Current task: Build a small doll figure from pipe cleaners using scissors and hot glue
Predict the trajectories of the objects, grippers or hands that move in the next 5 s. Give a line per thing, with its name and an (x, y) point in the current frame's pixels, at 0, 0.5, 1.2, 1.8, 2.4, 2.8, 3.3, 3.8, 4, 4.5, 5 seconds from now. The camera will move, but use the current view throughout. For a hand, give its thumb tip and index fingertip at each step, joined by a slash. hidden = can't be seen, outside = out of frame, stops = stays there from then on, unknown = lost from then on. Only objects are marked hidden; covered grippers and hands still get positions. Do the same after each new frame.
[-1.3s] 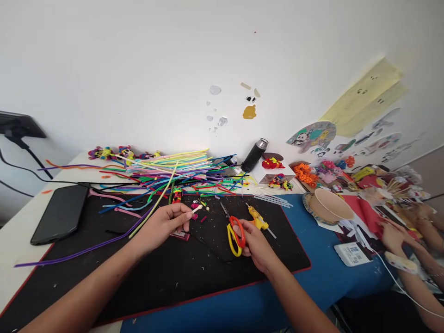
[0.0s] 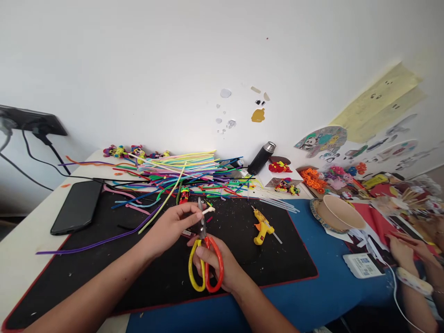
short pale pink pipe cleaner: (206, 212) (192, 203) (194, 204) (192, 210) (196, 217) (197, 219) (199, 220) (200, 221) (201, 221) (199, 219) (197, 217)
small pale pipe cleaner coil: (211, 209) (197, 200) (199, 202) (197, 207) (201, 216) (202, 217) (202, 217) hidden hidden hidden hidden
left hand: (205, 213)/(199, 222) (192, 205)/(183, 216) (193, 206)/(184, 216) (191, 213)/(182, 222) (193, 221)/(187, 230) (194, 223)/(189, 232) (196, 224)/(189, 232) (195, 224)/(190, 231) (198, 224)/(193, 232) (197, 223)/(192, 232) (195, 217)/(190, 226)
right hand: (196, 248)/(189, 246) (211, 239)/(196, 237) (213, 249)/(193, 244) (194, 250)/(189, 248) (196, 243)/(191, 244) (195, 243)/(192, 246) (194, 245)/(195, 248) (196, 244)/(199, 248) (200, 245)/(200, 247) (200, 247)/(200, 248) (199, 249)/(197, 249)

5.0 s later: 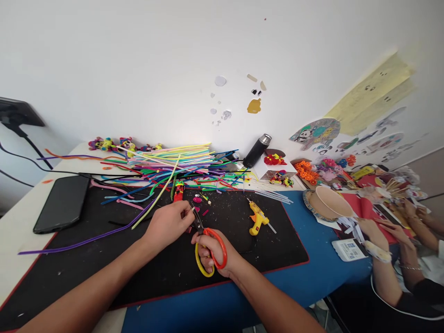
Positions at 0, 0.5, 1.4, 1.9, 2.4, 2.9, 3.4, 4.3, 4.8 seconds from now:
scissors with red and yellow handles: (206, 238) (229, 218) (231, 204) stops
short pale pink pipe cleaner: (192, 210) (167, 194) (162, 199) stops
small pale pipe cleaner coil: hidden (187, 218) (194, 209) (198, 204) (199, 207) (200, 211) (202, 211) (205, 216) (207, 216)
left hand: (190, 211)/(185, 220) (164, 196)/(162, 201) (186, 215)/(188, 219) (201, 210)/(198, 210) (203, 211)/(199, 208) (204, 214)/(201, 211) (206, 215)/(203, 212) (211, 214)/(206, 209) (210, 215)/(207, 211)
right hand: (195, 242)/(193, 241) (220, 209)/(217, 216) (228, 205)/(230, 201) (225, 212)/(228, 204) (228, 209)/(229, 204) (227, 212)/(228, 205) (229, 210)/(231, 203) (205, 219)/(203, 217) (207, 219)/(207, 218)

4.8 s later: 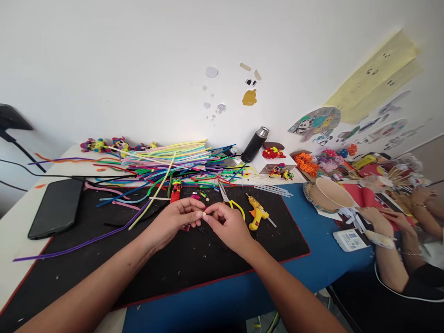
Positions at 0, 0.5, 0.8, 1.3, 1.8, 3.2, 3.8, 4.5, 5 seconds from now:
small pale pipe cleaner coil: (204, 214) (201, 218) (204, 219) (215, 226) (212, 224) (210, 225) stops
small pale pipe cleaner coil: (207, 200) (207, 200) (207, 200) (208, 200) (209, 200) (206, 225) stops
left hand: (206, 213)/(204, 209) (206, 216)/(205, 209) (209, 216)/(207, 212) (206, 199)/(206, 199) (206, 200)/(206, 202) (205, 225)/(204, 226) (206, 222)/(204, 225) stops
right hand: (204, 217)/(205, 216) (203, 220)/(200, 218) (204, 223)/(204, 222) (216, 227)/(214, 226) (212, 226)/(211, 223) (212, 228)/(211, 226) (210, 224)/(210, 224) stops

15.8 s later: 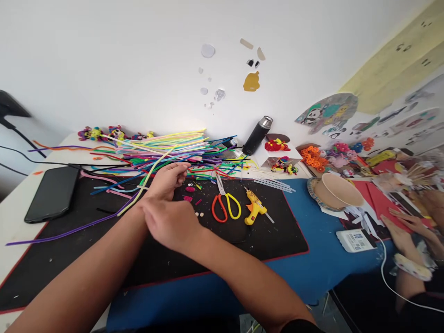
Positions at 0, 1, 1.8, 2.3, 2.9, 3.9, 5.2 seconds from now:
left hand: (192, 168)/(190, 166) (181, 179)/(180, 179) (173, 220)/(178, 216) unknown
right hand: (147, 208)/(140, 201) (245, 222)/(242, 215) (227, 224)/(222, 224) (215, 232)/(222, 242) (217, 230)/(225, 243) (218, 227)/(225, 241) (218, 226)/(224, 240)

